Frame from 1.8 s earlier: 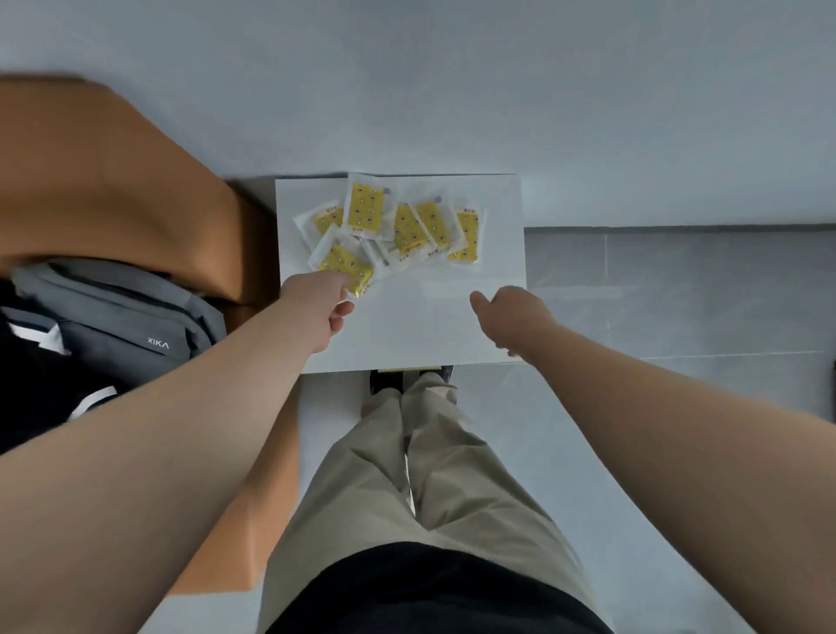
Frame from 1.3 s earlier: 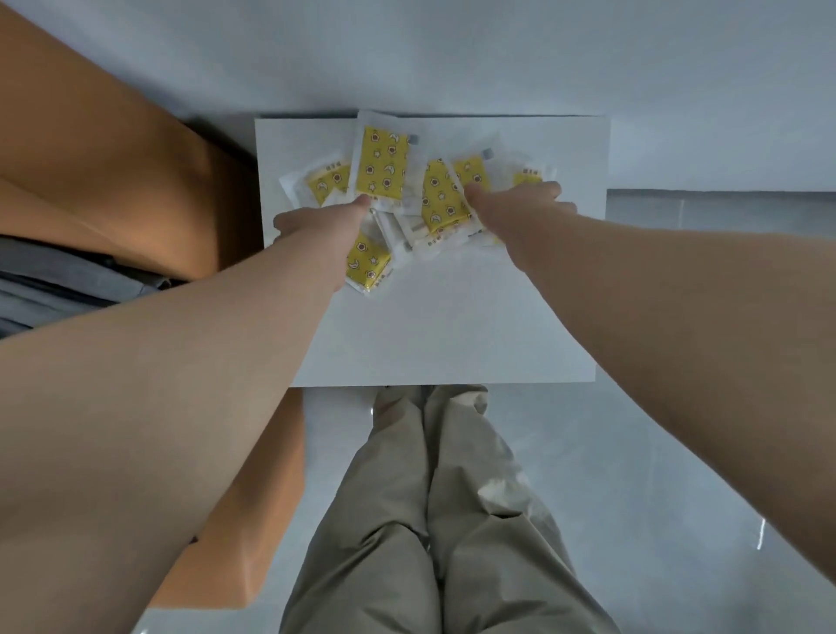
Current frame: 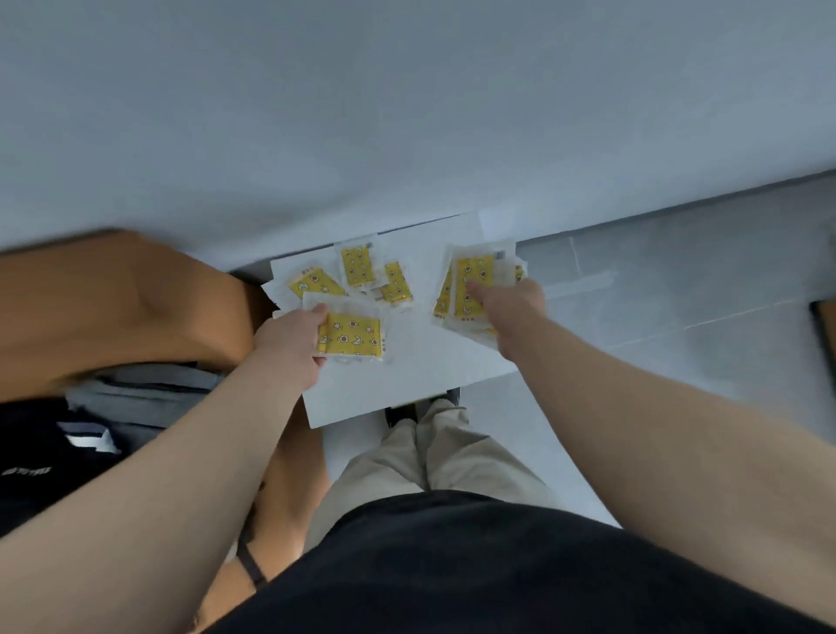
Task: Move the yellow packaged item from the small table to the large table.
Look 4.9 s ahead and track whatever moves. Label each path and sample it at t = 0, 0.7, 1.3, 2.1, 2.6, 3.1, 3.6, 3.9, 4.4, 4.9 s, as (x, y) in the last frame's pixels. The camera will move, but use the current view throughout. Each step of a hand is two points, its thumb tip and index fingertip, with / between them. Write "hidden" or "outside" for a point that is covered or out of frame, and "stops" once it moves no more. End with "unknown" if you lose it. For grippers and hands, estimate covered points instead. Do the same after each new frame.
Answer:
bunch of yellow packets: (337, 320) (571, 322) outside outside outside outside outside outside outside outside
bunch of yellow packets: (474, 288) (750, 428) outside outside outside outside outside outside outside outside
left hand: (327, 320)/(285, 297) (564, 304)/(565, 293) outside outside outside outside outside outside outside outside
right hand: (464, 279)/(485, 285) (724, 402)/(746, 412) outside outside outside outside outside outside outside outside

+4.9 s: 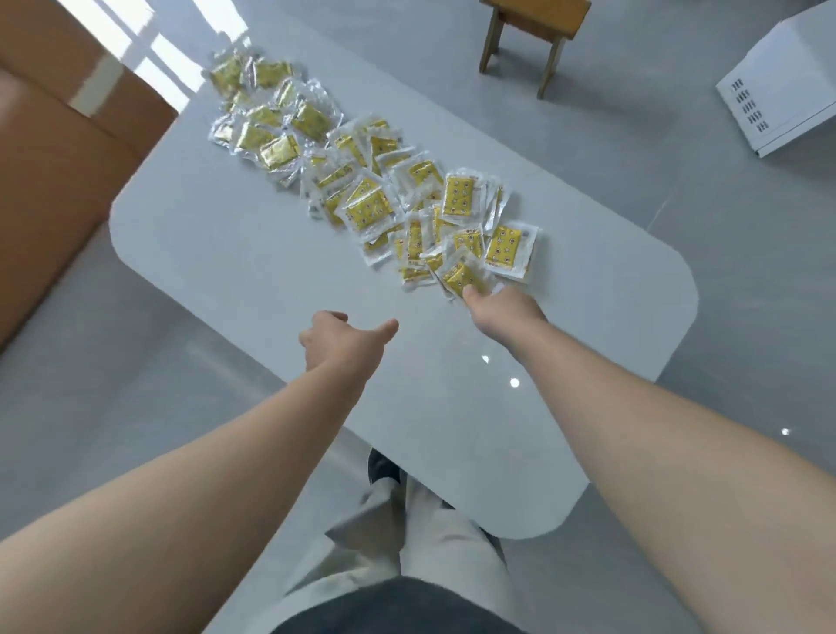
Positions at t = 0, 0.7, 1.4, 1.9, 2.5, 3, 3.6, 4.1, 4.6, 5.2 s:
left hand: (392, 314)/(342, 317) outside outside outside outside unknown
right hand: (470, 282)/(494, 298) (186, 544)/(221, 572) outside outside outside unknown

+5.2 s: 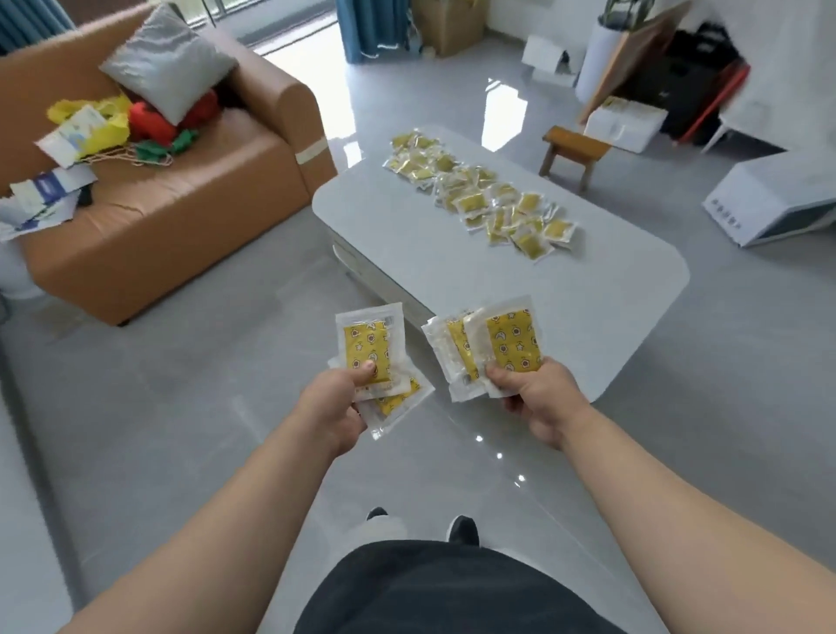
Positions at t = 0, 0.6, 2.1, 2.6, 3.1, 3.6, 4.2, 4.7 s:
small bunch of yellow packets: (375, 362) (536, 248) (554, 255) stops
small bunch of yellow packets: (496, 345) (633, 268) (587, 240) stops
left hand: (376, 371)/(381, 365) (544, 247)/(539, 250) (584, 232)/(575, 243) (686, 181)/(679, 185) (782, 165)/(771, 169) (749, 82)/(744, 85) (616, 48)/(613, 49) (558, 65)/(557, 65)
right hand: (482, 373)/(492, 362) (620, 265)/(633, 267) (604, 227)/(611, 230) (690, 183)/(681, 193) (745, 143)/(736, 155) (742, 52)/(748, 55) (620, 21)/(620, 28) (543, 46)/(541, 54)

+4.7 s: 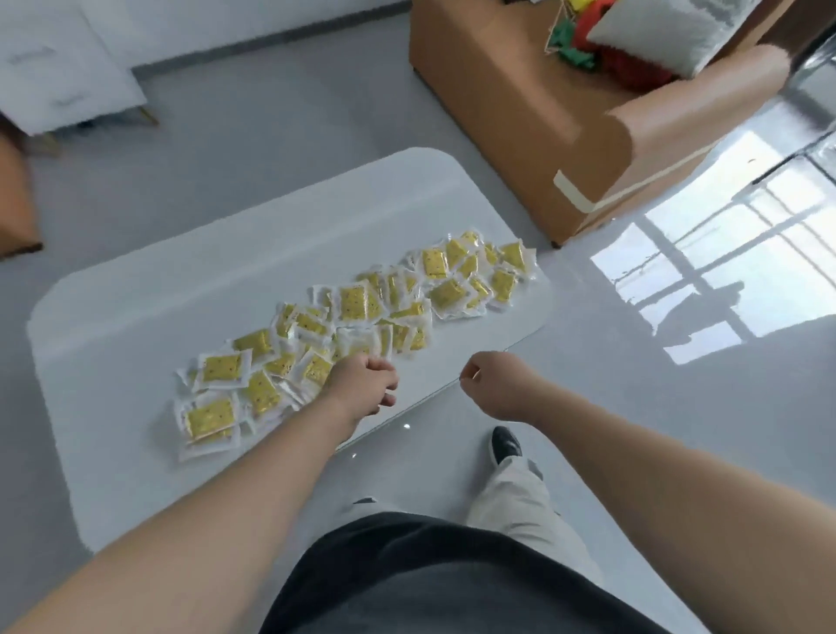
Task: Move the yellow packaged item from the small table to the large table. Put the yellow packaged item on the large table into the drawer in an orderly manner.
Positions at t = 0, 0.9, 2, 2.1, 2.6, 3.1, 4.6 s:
wide white drawer: (398, 416) (398, 416) (358, 395) (364, 405) (374, 420) (388, 443) (398, 460)
left hand: (391, 377)/(391, 375) (403, 452)/(401, 454) (385, 460)/(381, 441) (391, 465)/(385, 454) (386, 445)/(379, 465) (395, 463)/(389, 484) (427, 404)/(428, 408)
right hand: (471, 378)/(473, 384) (436, 443)/(429, 436) (406, 441)/(390, 433) (413, 449)/(397, 442) (419, 422)/(434, 429) (431, 441)/(445, 445) (449, 336)/(450, 322)

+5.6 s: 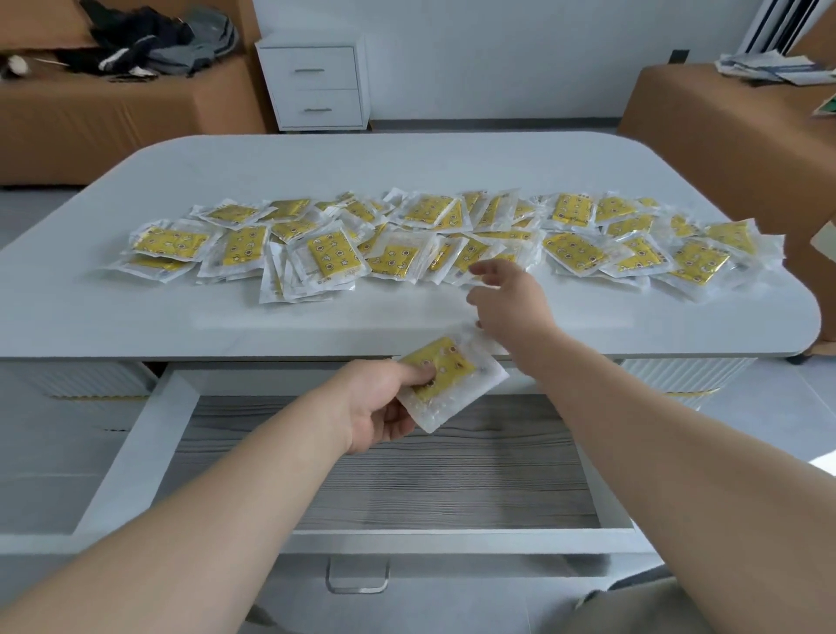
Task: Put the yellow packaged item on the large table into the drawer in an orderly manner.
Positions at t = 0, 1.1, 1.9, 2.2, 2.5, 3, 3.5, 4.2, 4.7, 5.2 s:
yellow patterned packet: (444, 375) (202, 464) (172, 493) (183, 496) (183, 489) (183, 478) stops
yellow patterned packet: (468, 259) (298, 350) (309, 462) (338, 462) (428, 465) (555, 485) (561, 493) (551, 474) stops
yellow patterned packet: (244, 246) (244, 246) (244, 246) (244, 246) (244, 246) (244, 246) (244, 246) (244, 246) (246, 243) (248, 273)
left hand: (439, 377)/(432, 382) (200, 472)/(181, 468) (165, 490)/(169, 476) (180, 498)/(176, 491) (296, 428)/(299, 421) (388, 414)/(390, 415) (410, 415)/(411, 417) (312, 265)/(302, 285) (246, 275)/(238, 247) (230, 276)/(221, 288)
right hand: (479, 294)/(467, 268) (335, 326)/(304, 317) (332, 416)/(301, 427) (356, 414)/(325, 422) (422, 414)/(407, 422) (536, 467)/(525, 445) (553, 477)/(549, 456) (409, 340)/(398, 344) (290, 217)/(289, 201) (298, 214)/(309, 198)

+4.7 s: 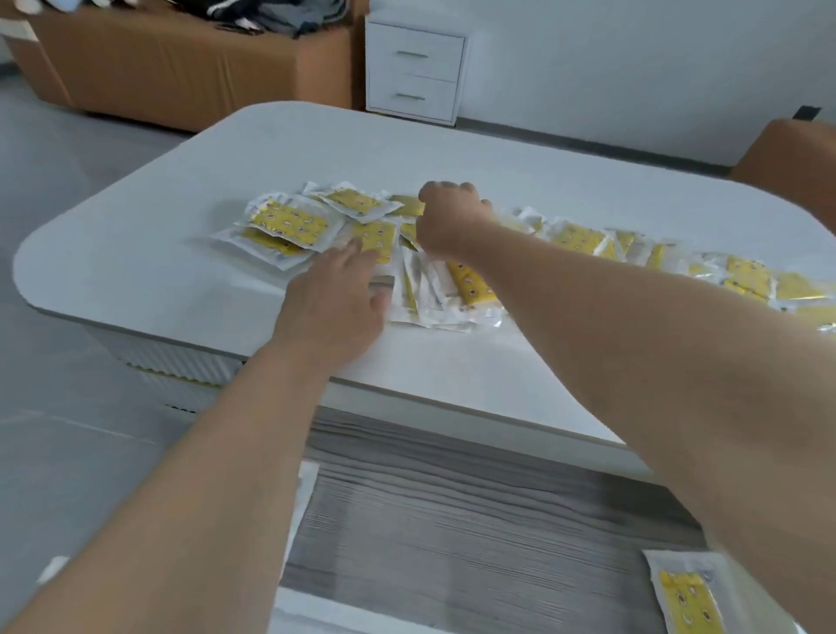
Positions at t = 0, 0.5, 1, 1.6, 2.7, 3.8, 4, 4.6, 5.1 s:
yellow patterned packet: (374, 242) (364, 275) (359, 307) (357, 280) (268, 404) (357, 530) (348, 552) (369, 562) (369, 562)
yellow patterned packet: (411, 234) (414, 232) (482, 218) (515, 295) (328, 506) hidden hidden hidden hidden
yellow patterned packet: (470, 284) (470, 284) (470, 284) (470, 284) (470, 284) (470, 284) (470, 284) (465, 381) (544, 430)
left hand: (382, 285)/(374, 248) (362, 281)/(344, 291) (376, 320)/(320, 265) (377, 282)/(358, 284) (286, 410)/(275, 390) (364, 534)/(329, 505) (349, 561)/(311, 512) (315, 417)/(323, 419) (463, 345)/(454, 304)
right hand: (430, 223)/(426, 203) (428, 217)/(442, 201) (464, 214)/(480, 207) (498, 359)/(506, 277) (359, 483)/(352, 461) (463, 502)/(444, 495) (439, 532)/(435, 503) (472, 423)/(466, 438) (592, 484)/(600, 454)

